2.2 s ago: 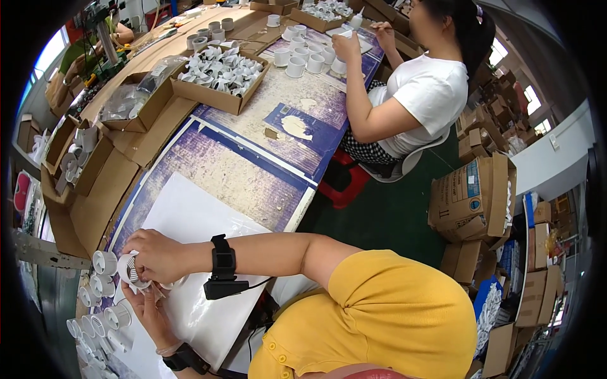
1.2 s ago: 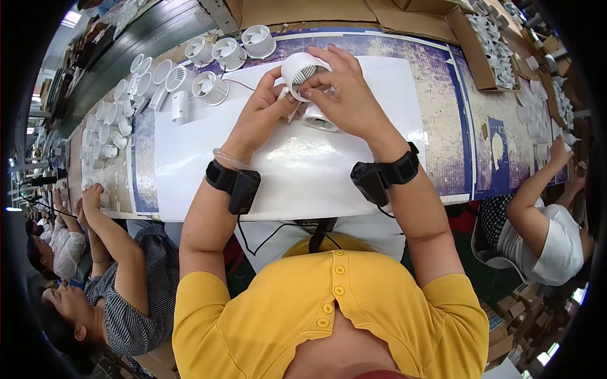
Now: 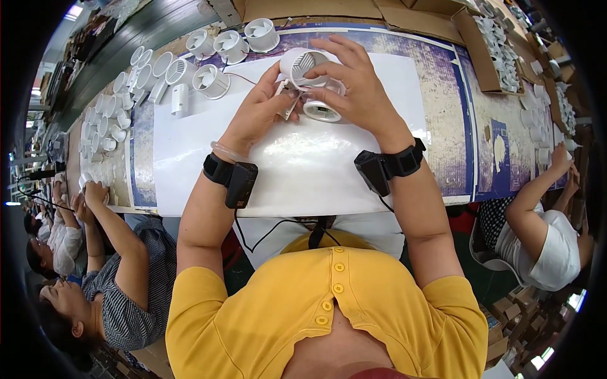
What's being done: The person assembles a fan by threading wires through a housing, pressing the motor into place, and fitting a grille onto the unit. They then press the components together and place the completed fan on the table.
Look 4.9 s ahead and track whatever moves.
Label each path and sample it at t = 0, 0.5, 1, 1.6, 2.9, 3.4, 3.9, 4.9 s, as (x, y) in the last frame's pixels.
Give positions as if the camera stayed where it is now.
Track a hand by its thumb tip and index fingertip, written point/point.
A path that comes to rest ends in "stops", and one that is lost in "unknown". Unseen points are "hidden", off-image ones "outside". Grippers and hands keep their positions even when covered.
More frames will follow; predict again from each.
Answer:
white fan housing with grille and handle: (303, 67) (301, 64) (295, 60) (289, 61) (312, 88) (309, 92) stops
white round fan motor insert with wires: (322, 108) (322, 108) (322, 108) (324, 72) (318, 70) (310, 70) (300, 78) (303, 78)
left hand: (295, 92)/(295, 61) (293, 86)/(290, 56) (292, 83)/(284, 57) (291, 85)/(276, 57) (299, 95)/(292, 83) (296, 95)/(291, 90) (294, 100)/(295, 94) (289, 119)/(290, 115)
right hand: (315, 90)/(310, 81) (312, 89)/(307, 79) (316, 87)/(315, 66) (334, 74)/(334, 51) (307, 77)/(304, 46) (301, 81)/(298, 48) (309, 80)/(292, 56) (312, 95)/(290, 72)

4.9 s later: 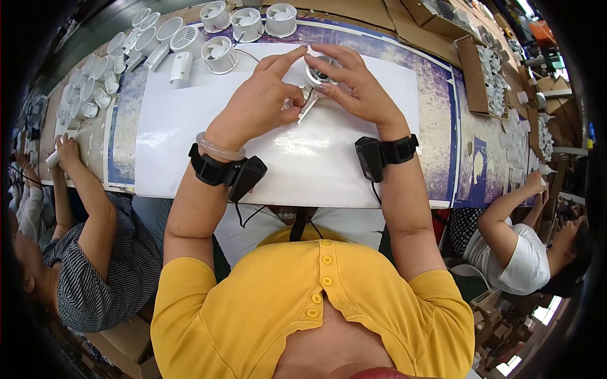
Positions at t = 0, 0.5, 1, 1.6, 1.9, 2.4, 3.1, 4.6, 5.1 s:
left hand: (295, 107)/(296, 103) (298, 55)/(313, 56) (309, 64)/(324, 63) (313, 66)/(324, 65) (311, 66)/(323, 66) (295, 55)/(309, 48) (329, 100)/(315, 46) (330, 122)/(327, 72) (334, 113)/(318, 54)
right hand: (322, 88)/(307, 61) (334, 82)/(313, 54) (325, 67)/(303, 57) (322, 64)/(298, 60) (320, 64)/(297, 59) (331, 86)/(316, 69) (336, 59)/(327, 54) (344, 60)/(329, 58) (374, 44)/(345, 33)

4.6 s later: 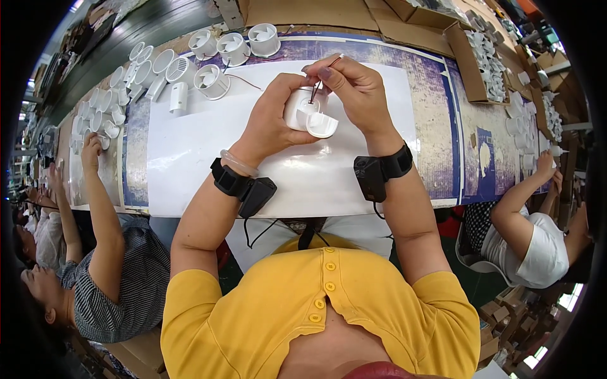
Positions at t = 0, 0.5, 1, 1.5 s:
white fan housing with grille and handle: (303, 109) (299, 97) stops
left hand: (320, 133)/(309, 85) (321, 124)/(297, 69) (323, 122)/(284, 60) (316, 115)/(284, 54)
right hand: (320, 72)/(306, 72) (347, 50)/(319, 45) (305, 73)/(288, 81) (311, 72)/(290, 74)

